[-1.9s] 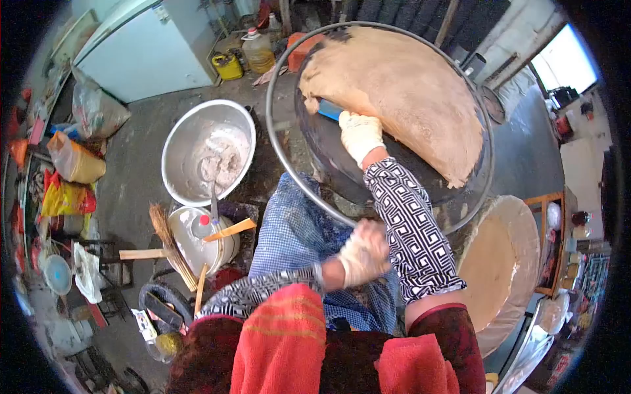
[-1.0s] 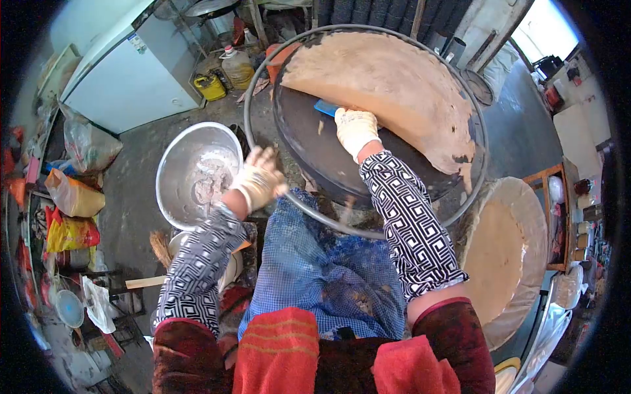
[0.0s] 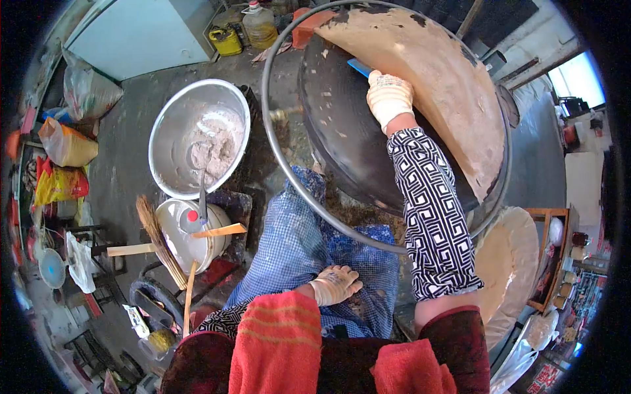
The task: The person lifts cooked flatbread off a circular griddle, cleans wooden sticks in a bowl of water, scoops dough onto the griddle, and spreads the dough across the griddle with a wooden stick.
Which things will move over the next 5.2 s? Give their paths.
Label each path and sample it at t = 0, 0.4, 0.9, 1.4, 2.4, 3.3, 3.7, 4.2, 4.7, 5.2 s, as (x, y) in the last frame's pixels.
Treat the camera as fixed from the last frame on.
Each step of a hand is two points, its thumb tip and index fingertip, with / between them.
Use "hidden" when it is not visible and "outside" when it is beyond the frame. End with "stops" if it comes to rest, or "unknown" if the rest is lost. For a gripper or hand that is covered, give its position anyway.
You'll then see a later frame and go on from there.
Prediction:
large round cooked flatbread: (434, 77) (436, 83) (461, 86) (476, 93) (440, 146) (453, 107) (437, 129) (416, 152) (423, 169) (419, 186)
blue scraper: (360, 68) (369, 71) (382, 73) (415, 69) (446, 280) (388, 186) (405, 276) (409, 341) (408, 375) (408, 375)
round black griddle with metal ring: (396, 113) (396, 113) (416, 120) (411, 122) (415, 126) (400, 138) stops
left hand: (359, 287)/(355, 281) (368, 289)/(369, 282) (329, 200)/(318, 181) (382, 296)/(389, 272) (362, 251)/(357, 239) (433, 141)/(437, 134) (452, 228)/(461, 211) (367, 172)/(369, 139) (380, 193)/(378, 160) (381, 221)/(379, 183)
right hand: (375, 82)/(376, 81) (384, 82)/(385, 83) (397, 84)/(397, 84) (428, 83)/(427, 83) (454, 293)/(460, 282) (399, 199)/(398, 187) (442, 146)/(444, 139) (384, 382)/(394, 378) (408, 347)/(413, 344) (456, 246)/(449, 239)

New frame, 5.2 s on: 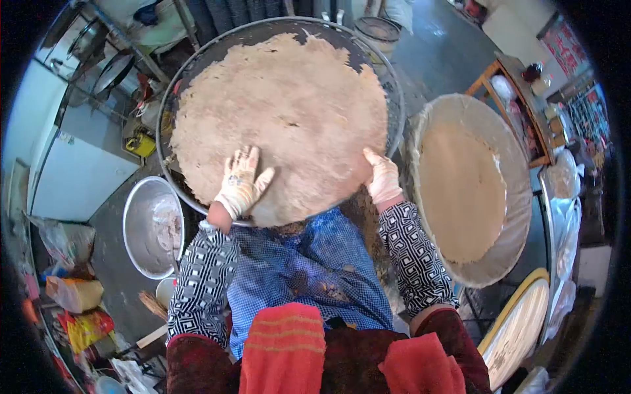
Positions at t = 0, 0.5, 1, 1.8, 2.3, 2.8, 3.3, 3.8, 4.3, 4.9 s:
large round cooked flatbread: (281, 126) (435, 149) (471, 198) (451, 190) stops
round black griddle with metal ring: (279, 116) (279, 116) (271, 103) (270, 98) stops
long wooden spreading stick: (194, 269) (194, 269) (194, 269) (194, 269) (194, 269) (187, 309) (181, 308) (171, 312) (161, 294) (164, 170)
flat pale wooden stick: (220, 329) (220, 329) (220, 329) (220, 329) (220, 329) (222, 316) (213, 313) stops
straw brush: (154, 305) (154, 305) (154, 305) (154, 305) (154, 305) (154, 305) (155, 316) (194, 308) (158, 319) (165, 314)
metal ladle with blue handle: (174, 254) (174, 254) (174, 254) (174, 254) (174, 254) (174, 254) (174, 254) (174, 254) (174, 254) (153, 265)
left hand: (271, 174)/(254, 148) (355, 221)/(353, 187) (228, 223)/(225, 212) (345, 204)/(329, 205) (292, 307)/(282, 303) (217, 336)/(203, 327) (177, 317)/(157, 321) (230, 337)/(204, 327) (180, 317)/(159, 322) (161, 263)/(169, 261)
right hand: (368, 147)/(363, 147) (538, 107)/(530, 106) (473, 136)/(467, 135) (423, 210)/(429, 213) (307, 204)/(308, 197) (208, 301)/(206, 293) (191, 301)/(194, 294) (190, 299)/(193, 293) (221, 303)/(228, 293) (200, 202)/(208, 195)

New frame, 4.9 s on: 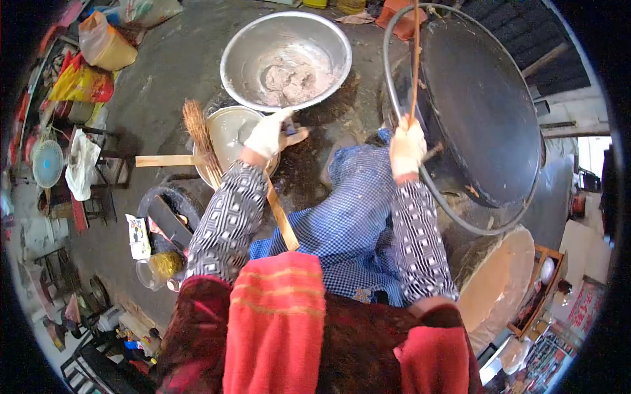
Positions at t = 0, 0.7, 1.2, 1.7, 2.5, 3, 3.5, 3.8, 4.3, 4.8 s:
long wooden spreading stick: (415, 64) (352, 56) (330, 60) (312, 53) (520, 187) (517, 178) (533, 207) (524, 212) (526, 228) (489, 157)
metal ladle with blue handle: (282, 100) (248, 64) (284, 84) (306, 100) (262, 79) (492, 105) (497, 160) (477, 164) (481, 169) (453, 118)
portion of pale dough: hidden hidden (307, 75) (327, 66) (310, 54) (524, 89) (521, 162) (501, 173) stops
left hand: (289, 108)/(293, 113) (245, 88)/(238, 75) (257, 111)/(267, 91) (295, 107)/(295, 118) (251, 91)/(252, 97) (499, 133)/(495, 127) (459, 170)/(485, 166) (435, 163)/(465, 163) (437, 174)/(461, 167) (436, 171)/(433, 151)
right hand: (405, 119)/(407, 119) (342, 104)/(349, 108) (320, 97)/(322, 104) (311, 98)/(309, 107) (491, 212)/(488, 212) (473, 205)/(470, 211) (498, 211)/(492, 214) (484, 204)/(478, 208) (495, 241)/(484, 238) (473, 227)/(472, 227)

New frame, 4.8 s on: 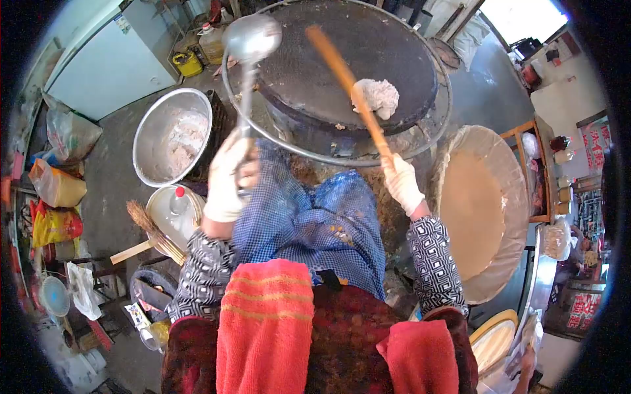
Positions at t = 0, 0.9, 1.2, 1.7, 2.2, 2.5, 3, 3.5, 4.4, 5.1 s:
round black griddle with metal ring: (340, 67) (340, 67) (342, 65) (344, 70) (341, 71) (343, 75) (342, 73) (343, 64) (341, 68) (347, 79)
long wooden spreading stick: (349, 91) (368, 91) (372, 91) (383, 95) (387, 95) (378, 102) (390, 91) (382, 93) (378, 92) (384, 91)
metal ladle with blue handle: (247, 94) (173, 186) stops
portion of pale dough: (376, 98) (377, 96) (377, 98) (380, 95) (381, 94) (378, 98) (375, 97) (367, 97) (354, 95) (351, 89)
left hand: (244, 143)/(248, 129) (216, 168)/(209, 156) (338, 173)/(331, 152) (330, 176)/(332, 154) (327, 173)/(326, 153) (317, 171)/(318, 151) (297, 160)/(299, 146) (276, 149)/(272, 132) (319, 175)/(320, 153) (294, 161)/(293, 143)
right hand: (383, 160)/(386, 161) (387, 139)/(395, 145) (388, 138)/(394, 147) (401, 145)/(408, 152) (408, 148)/(414, 154) (403, 155)/(410, 161) (408, 140)/(416, 145) stops

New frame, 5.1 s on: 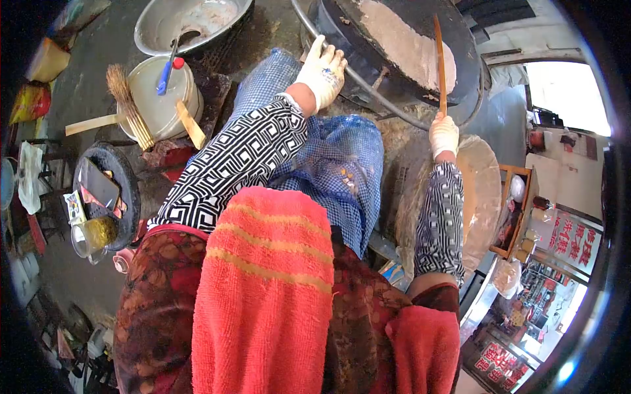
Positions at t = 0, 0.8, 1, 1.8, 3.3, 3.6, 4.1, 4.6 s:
round black griddle with metal ring: (399, 39) (400, 41) (397, 41) (401, 39) (439, 50) (435, 47) (430, 32) (412, 33)
long wooden spreading stick: (440, 65) (435, 66) (430, 53) (444, 69) (451, 81) (450, 81) (419, 103) (447, 75)
portion of pale dough: (411, 46) (407, 46) (405, 45) (407, 45) (411, 46) (415, 47) (400, 33) (403, 41)
left hand: (335, 75)/(341, 59) (352, 80)/(353, 67) (350, 101)/(359, 77) (329, 66)/(332, 53) (344, 91)/(345, 67) (326, 73)/(332, 47) (347, 97)/(354, 70) (334, 80)/(341, 59)
right hand: (437, 114)/(439, 125) (434, 116)/(437, 127) (433, 108)/(434, 121) (443, 116)/(445, 126) (441, 133)/(439, 134) (436, 127)/(438, 128) (425, 131)/(428, 135) (444, 122)/(446, 130)

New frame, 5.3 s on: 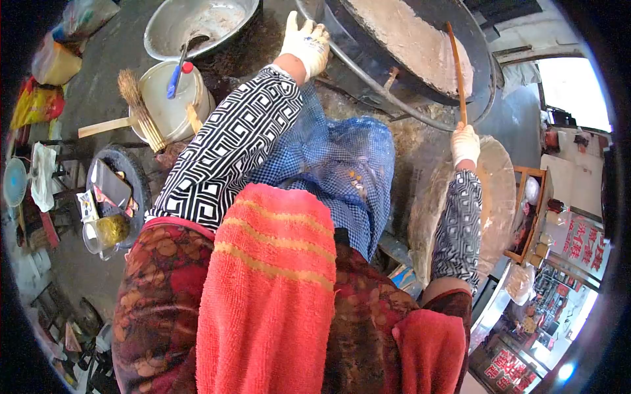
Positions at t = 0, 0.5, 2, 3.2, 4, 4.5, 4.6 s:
round black griddle with metal ring: (409, 39) (407, 36) (420, 16) (406, 18) (410, 36) (440, 41) (440, 41)
long wooden spreading stick: (457, 73) (433, 67) (433, 54) (446, 56) (456, 76) (451, 70) (465, 84)
portion of pale dough: (419, 47) (405, 39) (389, 12) (393, 21) (404, 39) (421, 27) (413, 25)
left hand: (323, 56)/(323, 32) (372, 97)/(374, 78) (338, 58)/(338, 38) (332, 58)/(334, 42) (354, 84)/(361, 68) (351, 78)/(354, 54) (346, 77)/(349, 54)
right hand: (459, 124)/(461, 134) (443, 128)/(447, 135) (445, 121)/(449, 129) (449, 121)/(454, 129) (454, 124)/(454, 135) (450, 127)/(449, 127) (454, 132)/(455, 133)

